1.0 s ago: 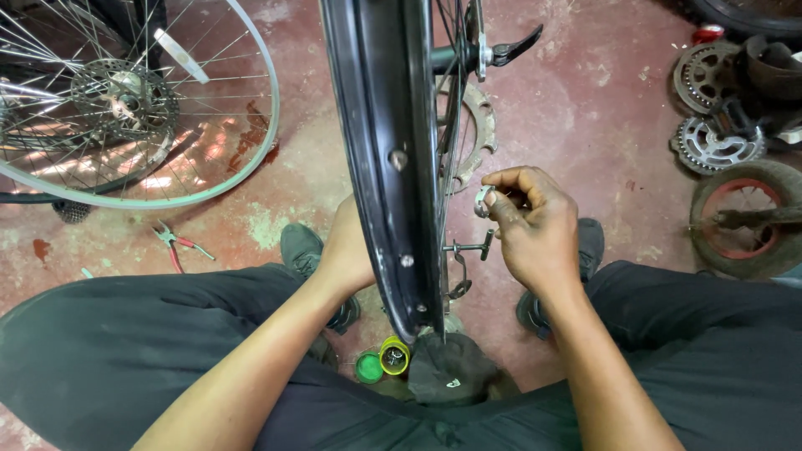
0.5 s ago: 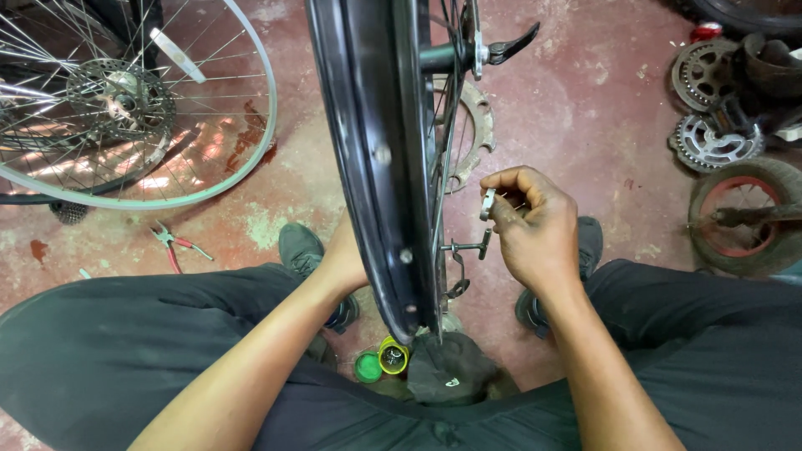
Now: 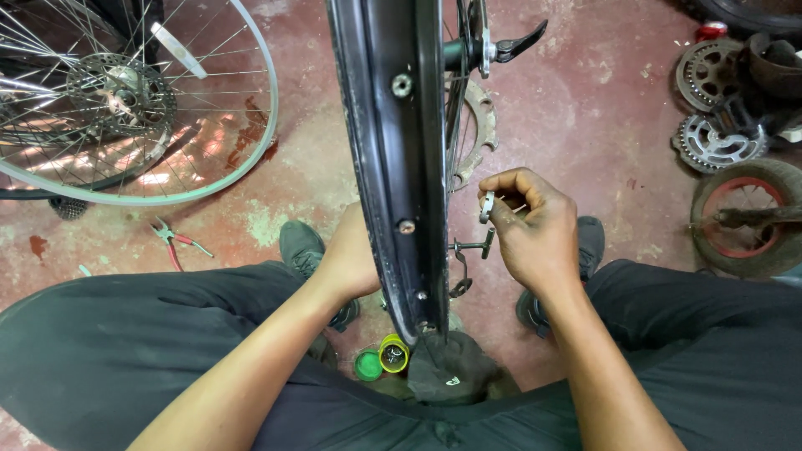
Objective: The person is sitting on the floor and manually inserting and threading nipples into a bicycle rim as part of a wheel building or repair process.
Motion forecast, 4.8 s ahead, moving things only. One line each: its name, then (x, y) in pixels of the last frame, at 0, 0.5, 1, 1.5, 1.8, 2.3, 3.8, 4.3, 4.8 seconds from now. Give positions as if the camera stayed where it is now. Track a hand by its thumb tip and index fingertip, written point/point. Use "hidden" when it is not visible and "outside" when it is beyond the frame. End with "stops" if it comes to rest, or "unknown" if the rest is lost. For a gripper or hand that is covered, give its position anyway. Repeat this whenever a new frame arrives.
black bicycle wheel: (403, 157) (397, 157) (399, 156) (399, 153) (399, 153) (397, 153) (398, 149) (384, 150) (392, 150)
small silver spoke wrench: (486, 207) (484, 208) (460, 228) (445, 246) (444, 244) hidden hidden (469, 218) (440, 241)
left hand: (438, 237)/(430, 218) (445, 231)/(436, 209) (444, 233)/(436, 210) (444, 237)/(436, 212) (443, 236)/(435, 212) (440, 239)/(434, 213) (438, 229)/(433, 200) (442, 230)/(440, 201) (439, 239)/(437, 209)
right hand: (491, 204)/(487, 190) (491, 205)/(484, 192) (465, 222)/(457, 209) (443, 243)/(437, 235) (446, 237)/(440, 229) (446, 239)/(439, 236) (444, 258)/(439, 248) (475, 215)/(471, 198) (443, 241)/(438, 227)

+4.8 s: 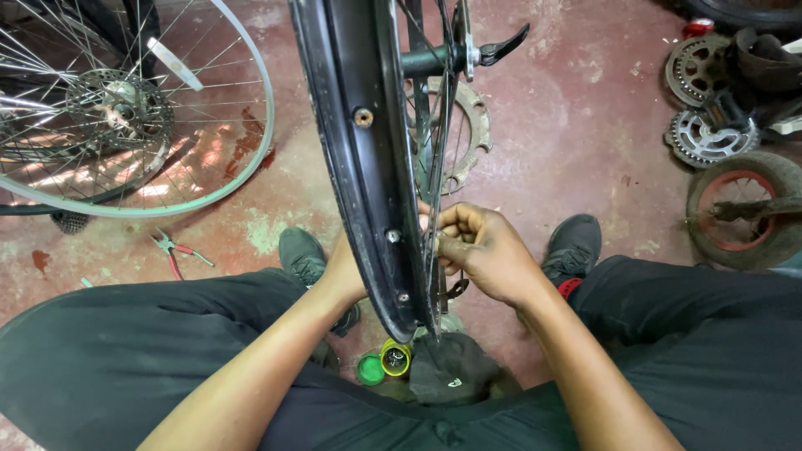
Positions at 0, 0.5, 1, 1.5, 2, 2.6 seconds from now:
right hand: (437, 246)/(432, 232) (437, 245)/(432, 233) (450, 240)/(442, 229) (436, 262)/(428, 249) (438, 272)/(432, 254) (443, 257)/(444, 251)

